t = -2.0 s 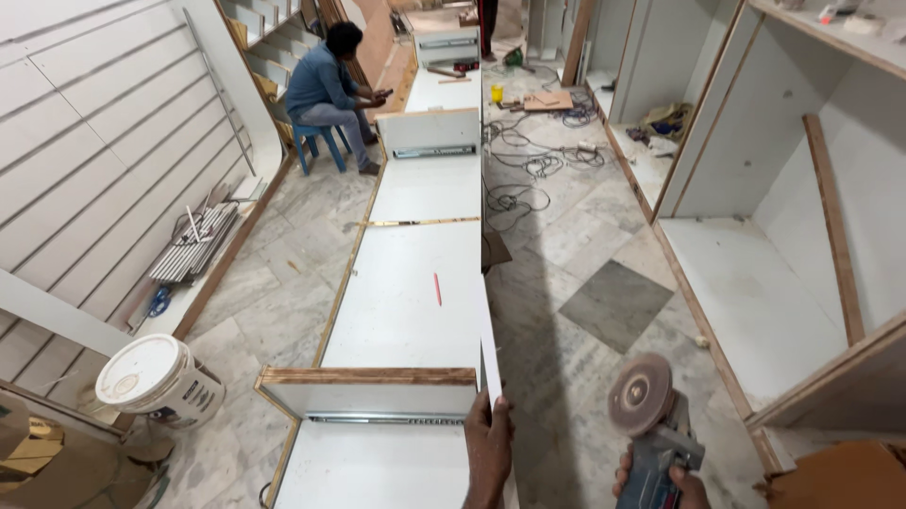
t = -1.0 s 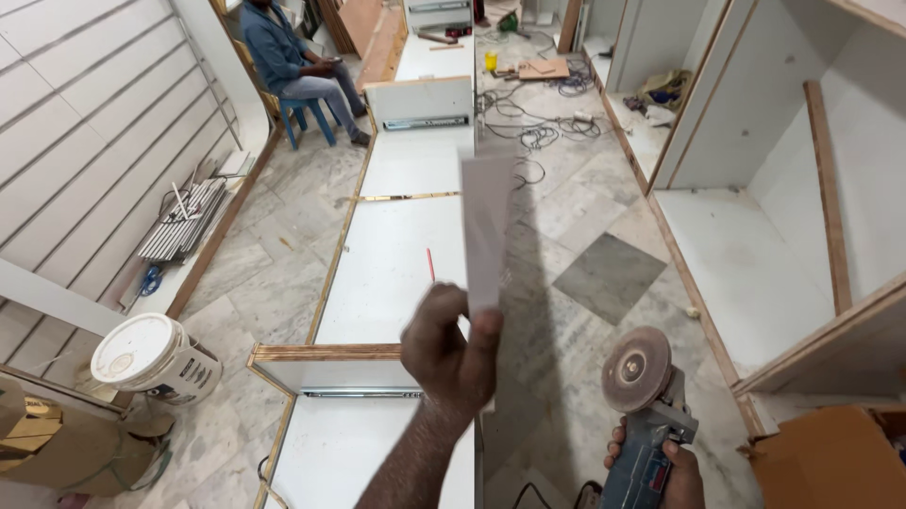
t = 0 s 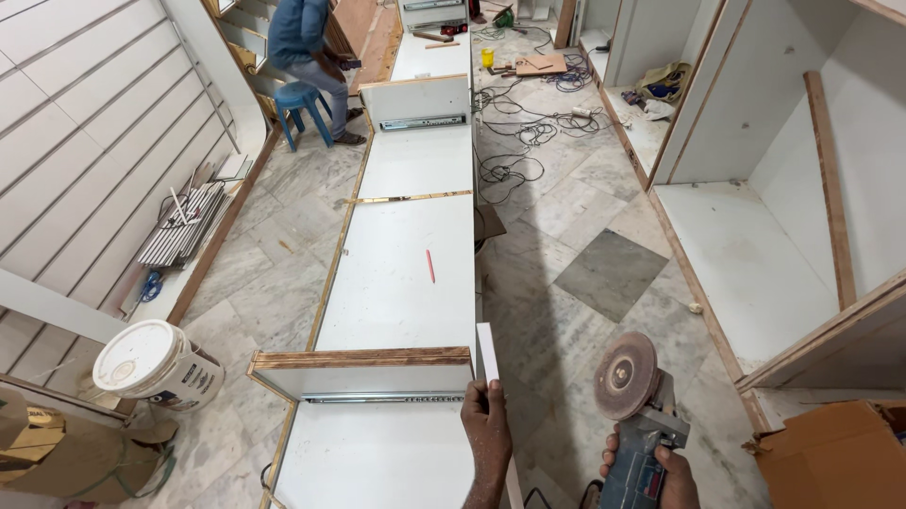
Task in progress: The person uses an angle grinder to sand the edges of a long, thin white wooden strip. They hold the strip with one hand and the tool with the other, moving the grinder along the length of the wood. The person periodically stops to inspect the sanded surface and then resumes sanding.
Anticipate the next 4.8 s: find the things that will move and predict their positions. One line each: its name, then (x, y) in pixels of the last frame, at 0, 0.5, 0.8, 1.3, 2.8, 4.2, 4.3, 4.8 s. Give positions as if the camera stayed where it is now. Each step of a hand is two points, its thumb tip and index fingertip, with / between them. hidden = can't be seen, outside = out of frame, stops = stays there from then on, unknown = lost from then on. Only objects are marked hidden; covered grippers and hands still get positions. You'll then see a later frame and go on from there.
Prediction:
thin white strip: (500, 417) (516, 430) (520, 424) (536, 386) (535, 406) (562, 328) (558, 317) (490, 339)
angle grinder with sanding disc: (641, 424) (644, 426) (648, 405) (649, 375) (653, 369) (651, 375) (648, 372) (631, 344)
left hand: (494, 381)/(499, 393) (510, 376)/(511, 377) (512, 368)/(514, 384) (532, 362)/(531, 368) (521, 342)/(520, 342) (556, 329)/(550, 326) (547, 324)/(543, 323) (487, 340)/(493, 350)
right hand: (658, 446)/(621, 425) (662, 449)/(624, 426) (666, 422)/(630, 403) (665, 366)/(617, 362) (677, 382)/(631, 371) (677, 367)/(628, 361) (675, 368)/(628, 362) (650, 349)/(603, 344)

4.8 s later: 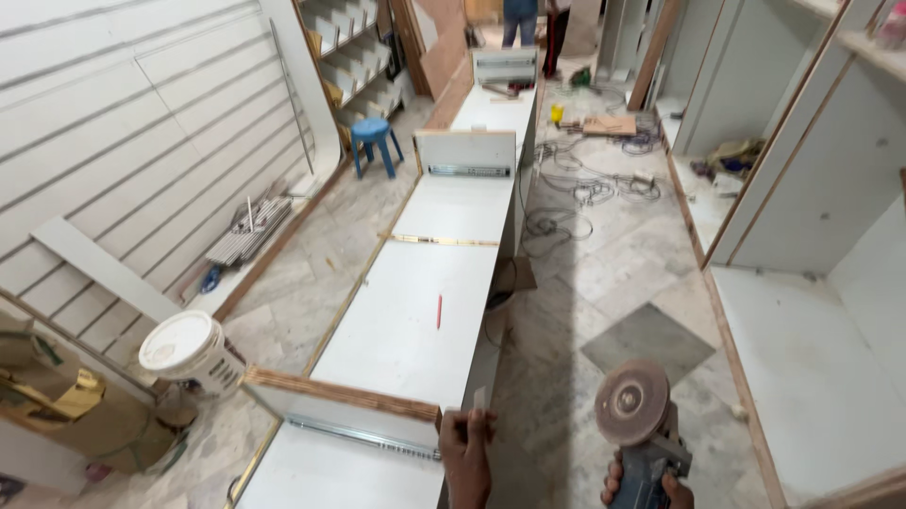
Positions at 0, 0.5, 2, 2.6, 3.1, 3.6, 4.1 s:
thin white strip: (480, 410) (489, 401) (520, 432) (536, 435) (541, 431) (531, 497) (521, 501)
angle grinder with sanding disc: (647, 452) (647, 438) (662, 460) (673, 455) (661, 494) (659, 507) (652, 499)
left hand: (474, 411)/(481, 423) (476, 385)/(492, 404) (503, 356)/(522, 348) (526, 374)/(529, 377) (548, 397)/(535, 373) (546, 422)/(530, 395) (542, 420)/(533, 404)
right hand: (667, 465)/(616, 444) (669, 455)/(618, 433) (685, 460)/(633, 433) (685, 468)/(637, 434) outside/(640, 477) outside/(635, 486) outside/(629, 480)

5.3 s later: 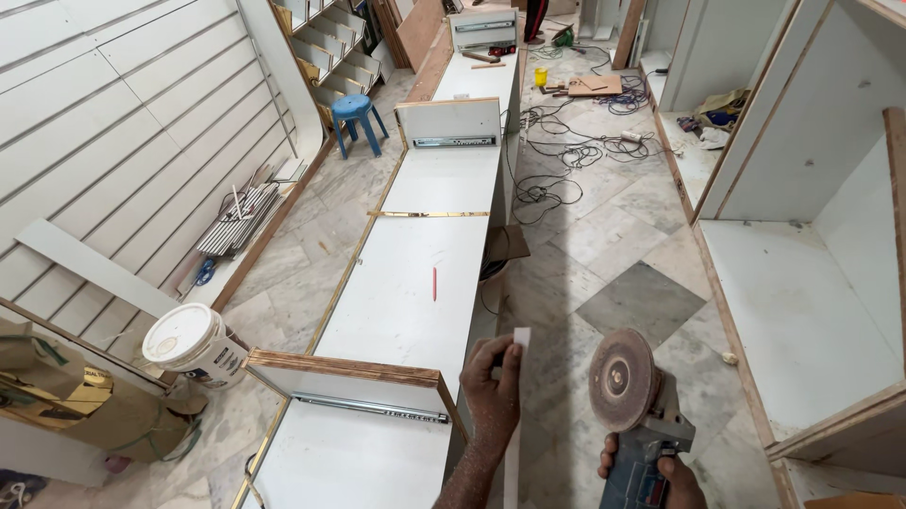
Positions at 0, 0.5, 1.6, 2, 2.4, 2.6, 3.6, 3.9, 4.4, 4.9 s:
thin white strip: (514, 431) (520, 450) (521, 459) (525, 460) (527, 455) (522, 441) (511, 454) (515, 445) (526, 441) (528, 441)
angle grinder with sanding disc: (641, 427) (624, 440) (596, 450) (597, 450) (594, 449) (599, 449) (602, 452) (603, 451) (603, 435) (595, 431)
left hand: (516, 344)/(516, 338) (514, 355)/(516, 353) (540, 370)/(541, 367) (541, 365)/(541, 364) (541, 354)/(540, 353) (517, 346)/(519, 348) (497, 368)/(500, 378) (507, 363)/(507, 360) (532, 364)/(529, 360) (536, 365)/(535, 360)
right hand: (663, 452)/(625, 414) (643, 450)/(604, 439) (614, 450)/(576, 448) (613, 453)/(576, 445) (608, 449)/(572, 448) (614, 449)/(579, 452) (620, 453)/(580, 464) (621, 452)/(580, 461) (624, 430)/(582, 428) (609, 421)/(573, 423)

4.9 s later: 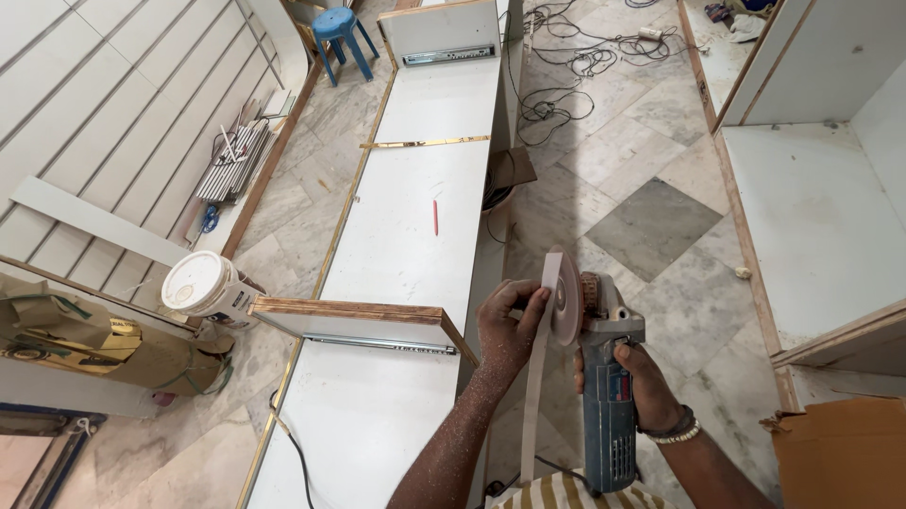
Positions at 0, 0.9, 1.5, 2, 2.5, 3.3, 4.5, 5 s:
thin white strip: (535, 368) (532, 359) (513, 351) (508, 378) (435, 446) (410, 484) outside outside
angle grinder with sanding disc: (606, 353) (597, 360) (608, 356) (622, 341) (517, 341) (462, 361) outside outside
left hand: (543, 291)/(542, 286) (531, 276)/(529, 273) (500, 265)/(499, 267) (484, 293)/(488, 297) (404, 412)/(406, 408) (363, 470)/(366, 464) outside outside
right hand: (621, 345)/(583, 346) (611, 354)/(574, 354) (626, 345)/(585, 349) (634, 337)/(604, 334) (538, 327)/(507, 333) (482, 350)/(455, 367) outside outside

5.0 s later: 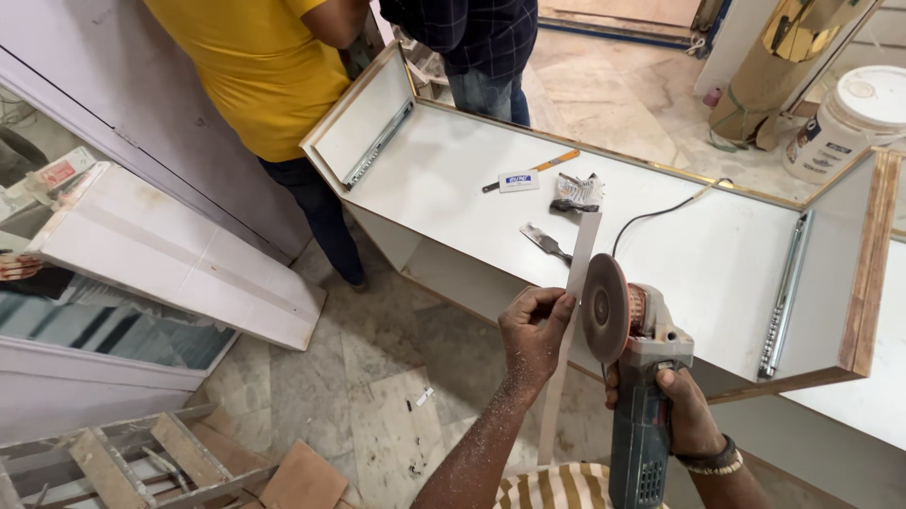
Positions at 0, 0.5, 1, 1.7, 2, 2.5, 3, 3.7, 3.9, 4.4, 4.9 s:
thin white strip: (565, 342) (576, 335) (578, 333) (577, 322) (569, 308) (559, 332) (572, 330) (581, 325) (581, 322) (582, 308) (585, 289)
left hand: (571, 295)/(568, 295) (583, 292)/(580, 292) (585, 288)/(581, 287) (583, 275)/(580, 274) (568, 257)/(565, 260) (552, 295)/(552, 300) (572, 302)/(569, 304) (583, 303)/(580, 304) (583, 301)/(579, 302) (582, 289)/(579, 291) (583, 278)/(579, 279)
right hand: (664, 370)/(617, 355) (670, 361)/(621, 352) (667, 363)/(619, 351) (665, 368)/(619, 357) (668, 368)/(621, 359) (683, 363)/(633, 357) (674, 366)/(626, 351) (664, 368)/(619, 353) stops

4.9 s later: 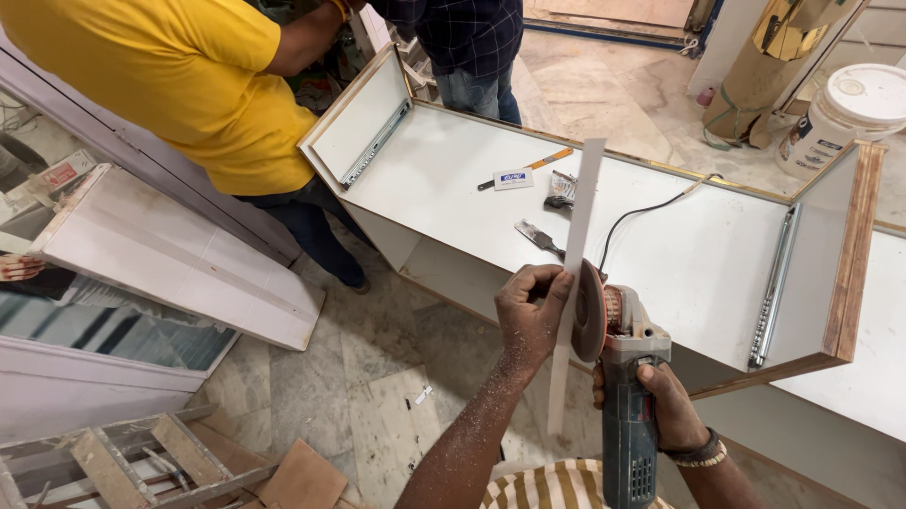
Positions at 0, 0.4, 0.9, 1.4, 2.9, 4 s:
thin white strip: (571, 286) (542, 329) (543, 316) (554, 298) (560, 271) (546, 293)
left hand: (568, 274)/(565, 276) (536, 306)/(535, 309) (539, 315)/(536, 315) (553, 303)/(549, 303) (556, 280)/(553, 278) (543, 323)/(539, 320)

